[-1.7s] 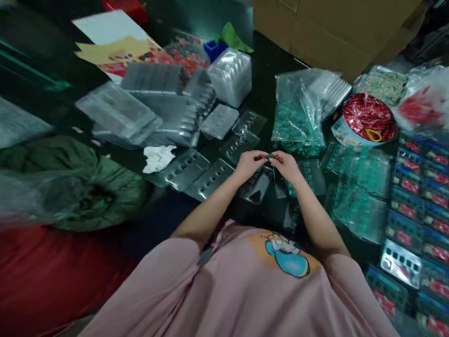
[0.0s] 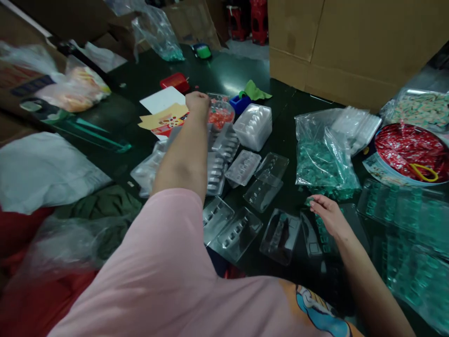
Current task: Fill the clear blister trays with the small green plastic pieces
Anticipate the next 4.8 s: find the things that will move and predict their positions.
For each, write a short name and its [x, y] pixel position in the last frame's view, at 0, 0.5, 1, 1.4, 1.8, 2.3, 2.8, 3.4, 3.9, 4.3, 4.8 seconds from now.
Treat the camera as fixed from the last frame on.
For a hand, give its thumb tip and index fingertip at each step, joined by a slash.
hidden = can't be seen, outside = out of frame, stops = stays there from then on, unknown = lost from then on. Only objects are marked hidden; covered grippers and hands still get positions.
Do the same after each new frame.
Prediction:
clear blister tray: [280, 236] [280, 236] [280, 236] [280, 236] [280, 236] [280, 236] [284, 231] [285, 227] [286, 227] [284, 241] [284, 241]
small green plastic piece: [308, 201] [303, 198] [301, 197] [302, 210] [294, 223] [289, 218] hidden hidden hidden hidden hidden
small green plastic piece: hidden hidden hidden hidden hidden hidden hidden hidden [302, 195] [292, 216] [288, 220]
left hand: [212, 100]/[210, 100] [208, 101]/[207, 100] [299, 198]/[301, 195] [300, 213]/[300, 210] [291, 222]/[286, 220] [289, 222]/[290, 214] [283, 223]/[288, 218] [284, 220]/[287, 218] [284, 221]/[287, 217] [292, 224]/[291, 211] [289, 229]/[288, 217]
right hand: [309, 202]/[307, 199] [304, 197]/[304, 195] [304, 198]/[303, 194] [305, 211]/[301, 205] [298, 223]/[299, 226] [291, 219]/[292, 221] [301, 216]/[299, 216] [307, 194]/[300, 188] [302, 199]/[299, 194] [293, 224]/[291, 217] [287, 227]/[288, 224]

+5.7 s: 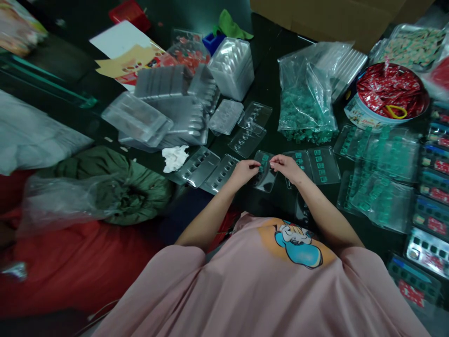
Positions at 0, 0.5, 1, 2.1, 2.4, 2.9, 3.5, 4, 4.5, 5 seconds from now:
clear blister tray: [264, 172] [266, 171] [266, 171] [270, 166] [276, 162] stops
left hand: [257, 169]/[261, 167] [262, 173]/[264, 169] [261, 173]/[264, 168] [267, 167]/[269, 165] [273, 163]/[275, 160] [277, 150]/[276, 146] [273, 170]/[276, 168] [273, 169]/[277, 169] [274, 158]/[277, 155] [279, 153]/[277, 149]
right hand: [270, 165]/[270, 165] [274, 164]/[273, 164] [269, 171]/[266, 170] [291, 151]/[288, 147] [306, 139]/[301, 135] [280, 150]/[276, 150] [287, 155]/[284, 154] [301, 144]/[299, 140] [299, 145]/[297, 142] [280, 153]/[282, 151]

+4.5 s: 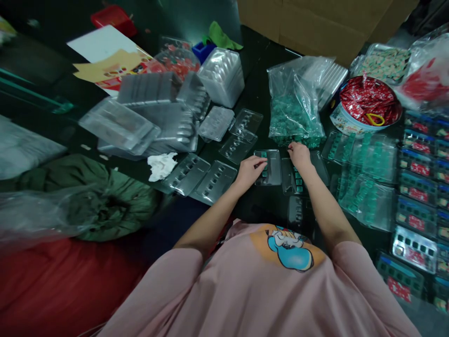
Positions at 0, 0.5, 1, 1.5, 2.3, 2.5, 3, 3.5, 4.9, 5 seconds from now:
clear blister tray: [268, 168] [267, 170] [267, 169] [267, 170] [268, 169] [268, 168] [269, 175] [269, 179] stops
clear blister tray: [239, 145] [239, 145] [239, 145] [239, 145] [239, 145] [239, 145] [239, 145] [243, 150] [241, 159] [241, 159]
small green plastic piece: hidden [271, 158] [265, 165] hidden hidden hidden hidden hidden hidden hidden
small green plastic piece: hidden hidden hidden hidden hidden hidden hidden [279, 144] [259, 154] [259, 153]
left hand: [266, 164]/[268, 161] [270, 159]/[268, 155] [266, 161]/[261, 157] [262, 166]/[260, 162] [266, 183]/[269, 181] [266, 183]/[269, 181] [270, 193]/[273, 189] [254, 168]/[256, 161] [257, 154]/[257, 150] [256, 154]/[257, 150]
right hand: [290, 151]/[287, 149] [272, 159]/[273, 158] [267, 166]/[264, 163] [268, 173]/[262, 172] [285, 163]/[281, 162] [291, 153]/[286, 150] [288, 149]/[286, 144] [281, 146]/[276, 142] [262, 149]/[261, 151] [261, 152]/[260, 151]

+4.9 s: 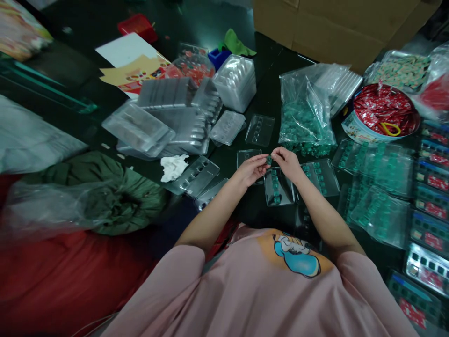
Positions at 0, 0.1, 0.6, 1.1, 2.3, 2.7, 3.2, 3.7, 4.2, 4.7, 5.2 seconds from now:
clear blister tray: [249, 162] [249, 162] [249, 162] [249, 162] [249, 162] [249, 162] [249, 162] [249, 162] [251, 168] stops
small green plastic piece: [269, 160] [269, 159] [269, 161] [268, 163] [266, 162] [267, 161] [266, 162] [246, 152] hidden hidden hidden
left hand: [267, 159]/[267, 156] [266, 159]/[267, 155] [267, 162]/[268, 158] [268, 162]/[266, 160] [266, 161]/[264, 160] [266, 161]/[263, 159] [266, 162]/[263, 160] [247, 153]/[245, 151] [246, 156]/[249, 152] [246, 153]/[246, 148] [258, 148]/[257, 150]
right hand: [272, 155]/[271, 157] [272, 158]/[271, 157] [272, 160]/[269, 157] [271, 159]/[267, 161] [268, 161]/[265, 160] [274, 158]/[268, 158] [270, 161]/[268, 164] [287, 153]/[283, 156] [288, 157]/[285, 159] [283, 157]/[282, 158] [266, 156]/[262, 154]

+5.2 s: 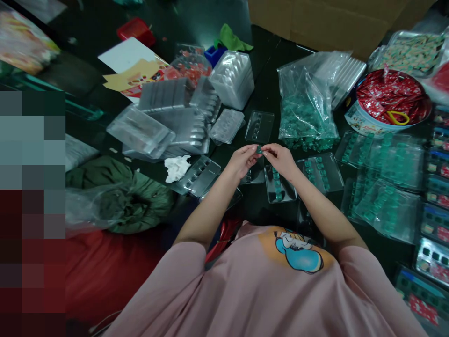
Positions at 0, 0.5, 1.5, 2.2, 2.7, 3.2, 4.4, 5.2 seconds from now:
small green plastic piece: hidden hidden hidden hidden hidden [284, 146] [268, 153] [255, 144]
left hand: [257, 145]/[257, 147] [264, 153]/[262, 152] [249, 153]/[248, 149] [249, 151]/[251, 149] [259, 150]/[261, 149] [254, 146]/[257, 143] [270, 156]/[266, 153] [254, 149]/[256, 144]
right hand: [265, 153]/[261, 151] [264, 157]/[265, 158] [260, 148]/[260, 149] [297, 142]/[294, 143] [296, 150]/[293, 147] [285, 151]/[284, 145] [270, 156]/[268, 157] [267, 142]/[266, 145]

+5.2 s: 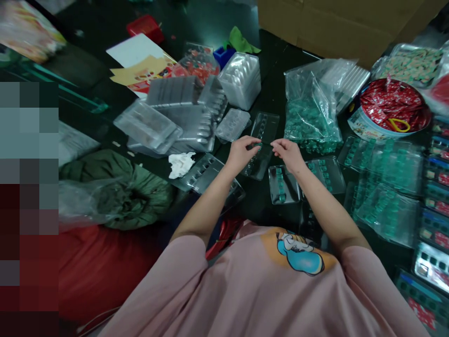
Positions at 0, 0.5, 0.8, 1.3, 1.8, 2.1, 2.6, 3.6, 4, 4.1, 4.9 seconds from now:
clear blister tray: [257, 162] [259, 161] [260, 162] [258, 167] [258, 167] [258, 167] [258, 167] [258, 167] [257, 166] [257, 166] [268, 161]
left hand: [260, 148]/[262, 143] [256, 155]/[257, 151] [258, 156]/[258, 152] [259, 152]/[257, 146] [260, 153]/[257, 146] [256, 147]/[256, 145] [256, 146]/[256, 145] [256, 153]/[257, 149] [254, 154]/[258, 150] [253, 153]/[258, 151] [268, 152]/[270, 149]
right hand: [274, 142]/[272, 145] [220, 1]/outside [282, 96]/[275, 87] [269, 148]/[265, 149] [258, 150]/[262, 146] [259, 150]/[262, 146] [259, 149]/[261, 147] [264, 154]/[262, 152] [265, 154]/[260, 151] [264, 154]/[259, 152] [291, 149]/[288, 149]

